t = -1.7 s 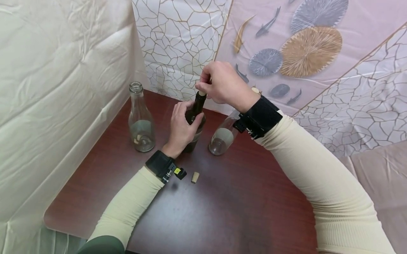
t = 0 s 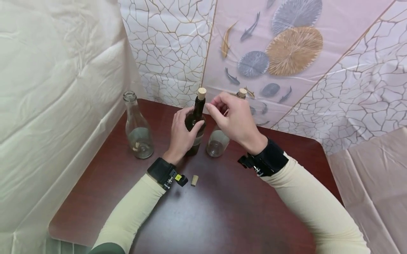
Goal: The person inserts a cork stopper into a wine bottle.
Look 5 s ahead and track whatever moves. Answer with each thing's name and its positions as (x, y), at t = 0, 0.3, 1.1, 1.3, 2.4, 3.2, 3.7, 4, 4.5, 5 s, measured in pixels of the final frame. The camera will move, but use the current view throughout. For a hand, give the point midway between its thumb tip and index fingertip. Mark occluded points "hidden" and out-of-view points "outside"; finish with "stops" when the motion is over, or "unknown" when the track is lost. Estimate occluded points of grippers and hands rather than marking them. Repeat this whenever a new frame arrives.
small tapered cork: (195, 181) (195, 181) (195, 181) (195, 181) (193, 181) (197, 170) (199, 168) (198, 168) (197, 163) (197, 167)
left hand: (202, 114) (189, 124) (180, 152) (177, 153) (178, 155) (196, 162) (203, 167) (202, 167) (198, 164) (200, 169)
right hand: (214, 109) (213, 130) (214, 161) (214, 164) (197, 175) (203, 164) (205, 162) (205, 162) (208, 160) (203, 166)

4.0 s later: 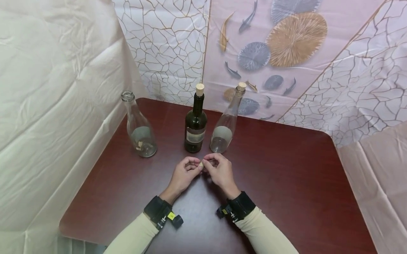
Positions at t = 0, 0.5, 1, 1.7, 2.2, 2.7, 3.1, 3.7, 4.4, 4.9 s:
clear glass bottle with cork pieces inside: (139, 128) (139, 128) (139, 128) (139, 128) (139, 128) (141, 129) (141, 129) (148, 135) (165, 140) (173, 144)
left hand: (205, 164) (201, 161) (202, 166) (201, 162) (138, 111) (140, 100) (142, 105) (151, 111) (170, 120) (180, 124)
right hand: (207, 159) (211, 157) (205, 163) (207, 163) (208, 165) (209, 164) (209, 164) (209, 165) stops

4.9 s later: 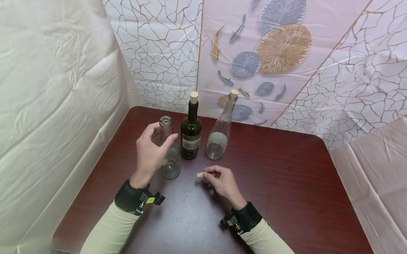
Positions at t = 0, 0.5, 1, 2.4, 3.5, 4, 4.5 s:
small tapered cork: (200, 175) (202, 175) (202, 168) (187, 130) (175, 118) hidden hidden
left hand: (176, 131) (182, 133) (182, 135) stops
right hand: (208, 172) (209, 172) (208, 164) (189, 123) (174, 112) (170, 113) (171, 117)

